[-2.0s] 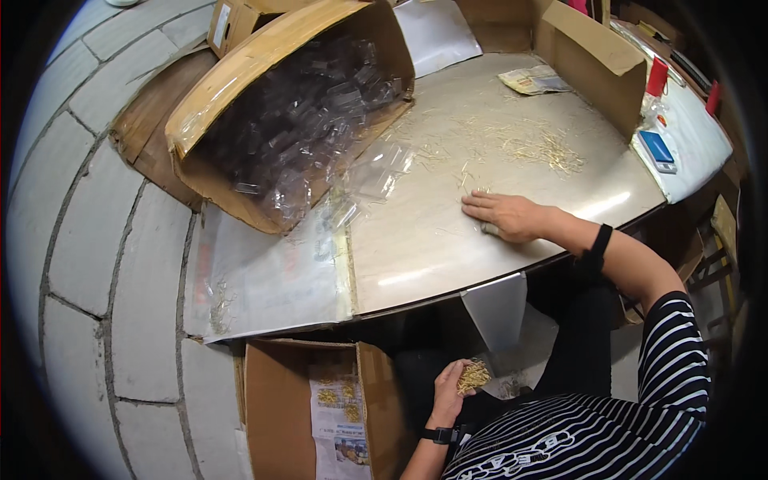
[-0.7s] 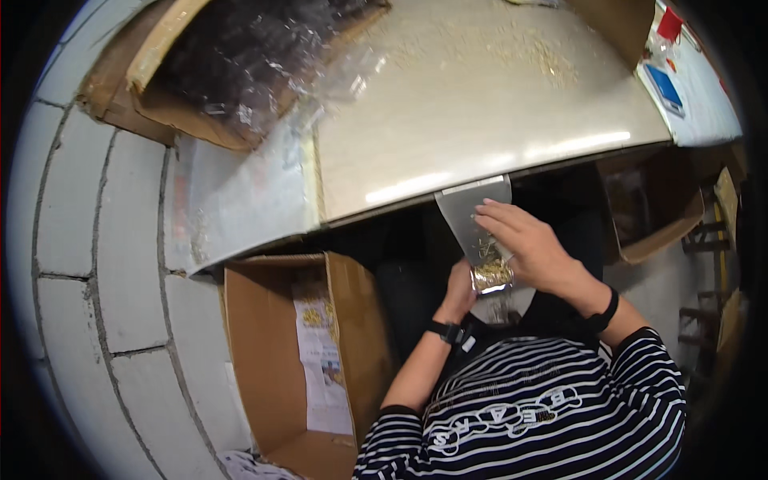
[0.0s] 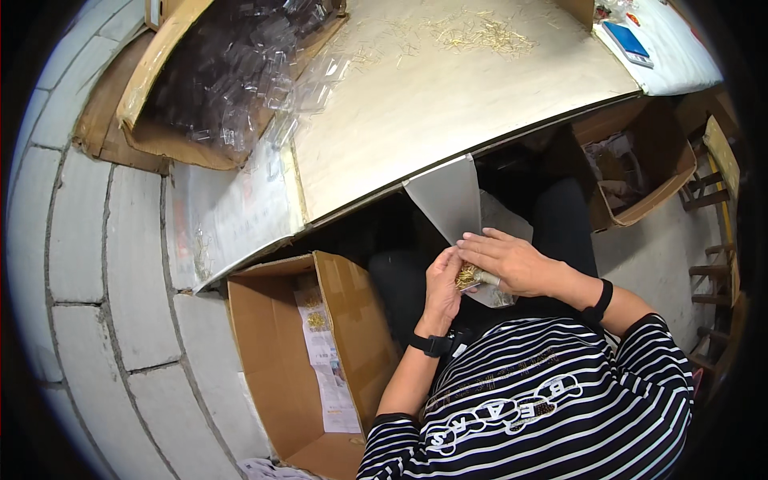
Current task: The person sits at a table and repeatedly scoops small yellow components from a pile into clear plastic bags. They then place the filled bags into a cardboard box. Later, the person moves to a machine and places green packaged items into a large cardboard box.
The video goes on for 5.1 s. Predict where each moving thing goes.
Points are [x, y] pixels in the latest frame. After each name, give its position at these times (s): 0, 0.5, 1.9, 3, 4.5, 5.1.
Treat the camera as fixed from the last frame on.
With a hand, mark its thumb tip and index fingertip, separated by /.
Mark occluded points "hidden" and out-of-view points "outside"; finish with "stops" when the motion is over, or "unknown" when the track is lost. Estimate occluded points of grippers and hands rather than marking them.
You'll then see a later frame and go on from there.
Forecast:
clear plastic case for gold clips: [468, 275] [467, 260] [414, 275] [330, 332] [313, 334] [313, 334]
clear plastic case for gold clips: hidden hidden hidden hidden [353, 130] [390, 173]
left hand: [457, 250]/[468, 249] [446, 245]/[460, 240] [392, 264]/[406, 253] [337, 341]/[337, 342] [353, 141]/[350, 138] [373, 176]/[386, 166]
right hand: [487, 276]/[463, 250] [493, 260]/[477, 231] [443, 279]/[420, 250] [451, 246]/[419, 235] [358, 131]/[353, 129] [383, 176]/[373, 176]

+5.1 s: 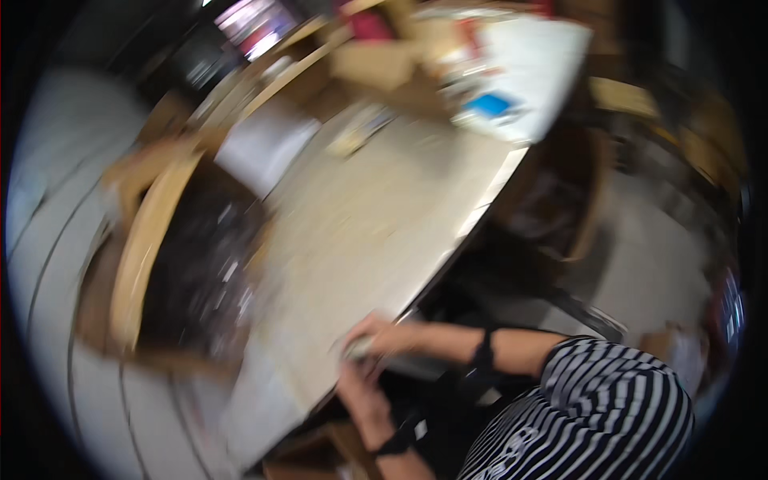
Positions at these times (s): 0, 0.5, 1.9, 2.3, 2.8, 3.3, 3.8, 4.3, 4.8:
clear plastic case for gold clips: [356, 352] hidden [401, 404] [444, 383] [448, 377] [448, 378] [460, 381] [454, 376] [450, 371]
left hand: [344, 360]/[351, 346] [387, 355]/[375, 330] [386, 410]/[384, 400] [417, 380]/[428, 372] [419, 376]/[438, 364] [420, 377]/[435, 366] [436, 375]/[438, 369] [440, 375]/[437, 367] [423, 371]/[432, 361]
right hand: [351, 357]/[345, 358] [393, 366]/[390, 368] [327, 272]/[317, 259] [330, 284]/[321, 265] [367, 338]/[356, 318] [431, 353]/[411, 352] [296, 244]/[287, 227] [361, 295]/[337, 286] [373, 346]/[353, 333]

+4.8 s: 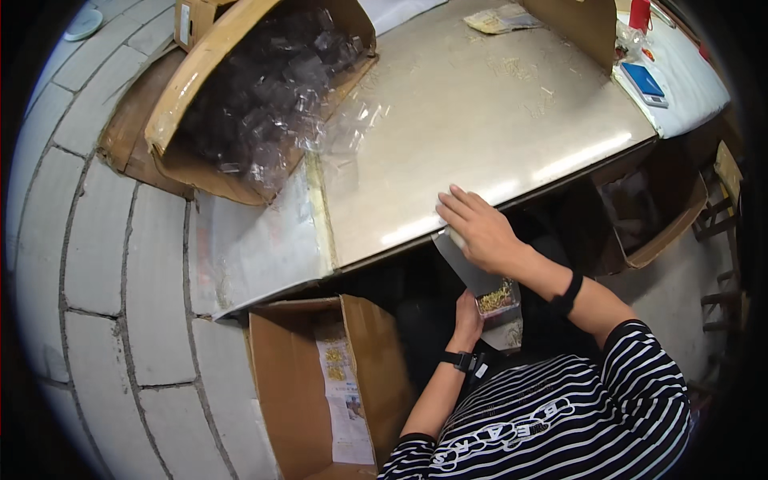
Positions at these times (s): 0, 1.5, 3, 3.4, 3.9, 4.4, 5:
clear plastic case for gold clips: [496, 299] [470, 322] [470, 309] [468, 310] [467, 318] [469, 318] [472, 325]
left hand: [472, 283]/[485, 278] [453, 299]/[464, 292] [478, 312]/[471, 293] [473, 314]/[470, 290] [448, 301]/[463, 291] [450, 303]/[461, 295] [456, 305]/[466, 296]
right hand: [455, 232]/[442, 207] [481, 332]/[463, 304] [490, 309]/[475, 280] [496, 325]/[476, 304] [480, 326]/[462, 300] [483, 333]/[468, 298] [478, 325]/[459, 300]

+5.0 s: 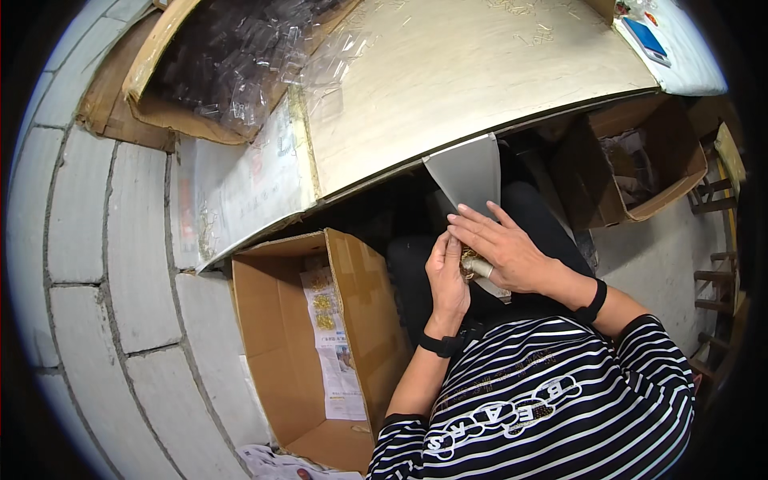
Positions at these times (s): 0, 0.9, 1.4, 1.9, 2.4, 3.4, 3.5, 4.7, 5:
clear plastic case for gold clips: [468, 260] [464, 219] [488, 258] [493, 256] [487, 249] [263, 315] [266, 320] [329, 337] [329, 343]
left hand: [451, 237]/[461, 229] [434, 235]/[455, 212] [465, 238]/[479, 238] [468, 238]/[476, 233] [459, 235]/[470, 230] [260, 310]/[271, 293] [262, 318]/[272, 303] [343, 345]/[346, 344] [344, 291]/[348, 291]
right hand: [475, 260]/[455, 230] [476, 233]/[479, 238] [486, 229]/[494, 236] [488, 235]/[495, 227] [493, 231]/[486, 221] [405, 231]/[365, 198] [415, 225]/[375, 194] [508, 240]/[481, 223] [531, 251]/[519, 235]

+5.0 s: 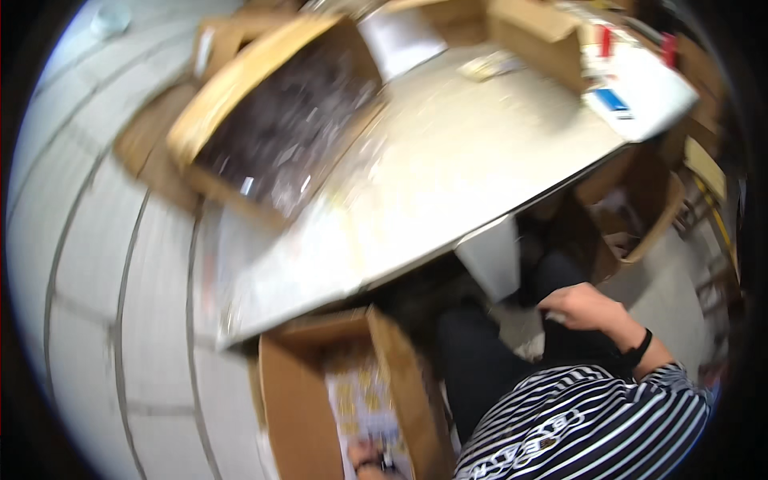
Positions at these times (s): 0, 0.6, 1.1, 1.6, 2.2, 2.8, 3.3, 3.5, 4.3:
left hand: [369, 378]/[372, 378] [456, 210]/[455, 215] [636, 212]/[630, 215] [679, 251]/[674, 249] [724, 233]/[721, 236] unknown
right hand: [557, 314]/[546, 303] [540, 258]/[533, 246] [659, 401]/[658, 402] [621, 450]/[618, 450] [657, 433]/[652, 435] unknown

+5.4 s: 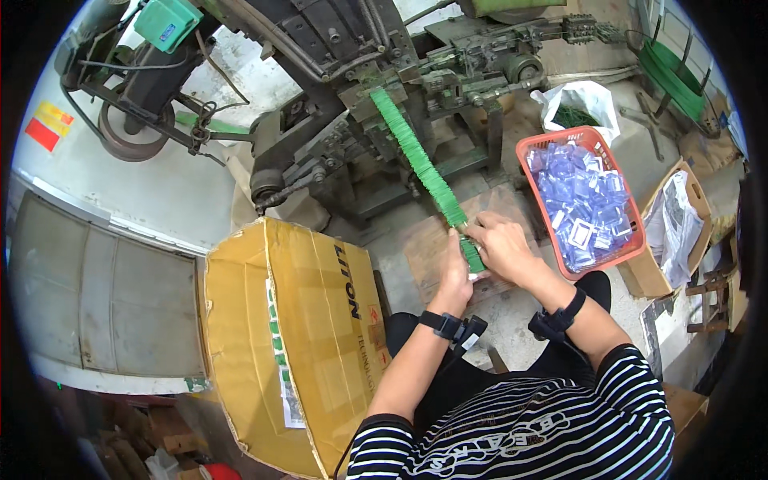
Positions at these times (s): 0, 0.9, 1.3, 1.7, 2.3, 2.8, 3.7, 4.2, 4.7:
clear plastic case for green clips: [474, 257] [251, 375] [295, 391] [288, 395] stops
clear plastic case for green clips: hidden hidden hidden hidden [491, 247] [475, 288] [469, 255] [473, 331] [269, 394]
left hand: [453, 229]/[471, 232] [250, 358]/[259, 360] [294, 387]/[295, 384] [279, 387]/[281, 386] [435, 394]/[450, 374] [450, 276]/[475, 271] [446, 233]/[472, 238] [464, 302]/[482, 311] [260, 384]/[267, 383]
right hand: [483, 242]/[471, 233] [533, 225]/[532, 211] [532, 221]/[532, 211] [520, 230]/[516, 215] [499, 252]/[497, 244] [486, 284]/[483, 281] [476, 239]/[466, 233] [552, 271]/[536, 252] [519, 317]/[508, 306]

